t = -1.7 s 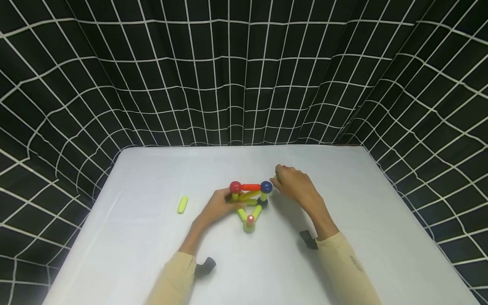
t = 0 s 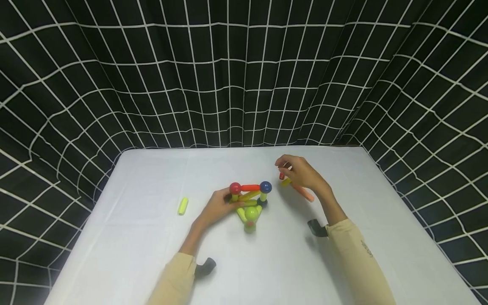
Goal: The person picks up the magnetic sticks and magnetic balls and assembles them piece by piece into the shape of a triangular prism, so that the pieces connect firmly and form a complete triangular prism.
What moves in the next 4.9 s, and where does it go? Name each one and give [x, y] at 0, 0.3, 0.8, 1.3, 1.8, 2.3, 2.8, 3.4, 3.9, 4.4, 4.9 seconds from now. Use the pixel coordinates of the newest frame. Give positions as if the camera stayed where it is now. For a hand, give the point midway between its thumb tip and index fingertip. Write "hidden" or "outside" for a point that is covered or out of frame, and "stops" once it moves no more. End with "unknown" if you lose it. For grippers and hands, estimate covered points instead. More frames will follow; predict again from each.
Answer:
short red magnetic stick: [282, 174] [280, 173] [278, 165] [261, 201] [259, 202] [260, 198] stops
short lime magnetic stick: [183, 206] [183, 206] [183, 206] [183, 206] [183, 206] [183, 206] [183, 206] [185, 201] [234, 204] [243, 202] [246, 202]
left hand: [248, 201] [248, 201] [248, 201] [249, 201] [249, 201] [248, 201] [249, 201] [193, 199] [238, 201] [247, 197] [252, 198]
right hand: [283, 169] [287, 174] [284, 167] [267, 199] [265, 199] [269, 193] [270, 203] [264, 201] stops

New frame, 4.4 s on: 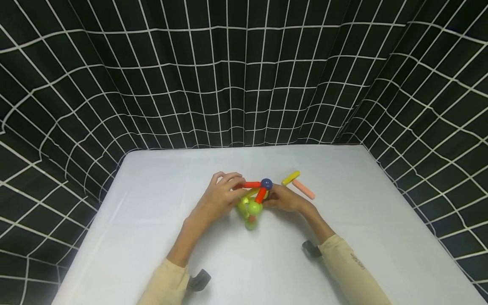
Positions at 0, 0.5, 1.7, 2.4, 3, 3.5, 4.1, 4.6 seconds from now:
magnetic stick-and-ball structure: [252, 200] [253, 200] [260, 197] [259, 195] [259, 195] [259, 190] stops
green magnetic ball: [255, 208] [255, 208] [276, 198] [276, 195] [276, 195] [269, 196] [246, 192] [245, 192]
short red magnetic stick: [261, 196] [261, 196] [267, 186] [265, 184] [265, 184] [269, 183] [261, 189] [261, 189]
short lime magnetic stick: [244, 199] [247, 200] [260, 197] [261, 196] [261, 196] [256, 188] [251, 179] [250, 180]
long peach magnetic stick: [303, 189] [303, 189] [302, 196] [261, 209] [257, 206] [254, 198] hidden hidden
long yellow magnetic stick: [291, 178] [291, 178] [291, 178] [291, 178] [291, 178] [291, 178] [291, 178] [293, 196]
left hand: [248, 194] [253, 195] [254, 207] [254, 208] [253, 211] [252, 203] stops
right hand: [264, 200] [265, 199] [313, 202] [271, 217] [269, 216] [276, 214] [299, 177] [307, 204]

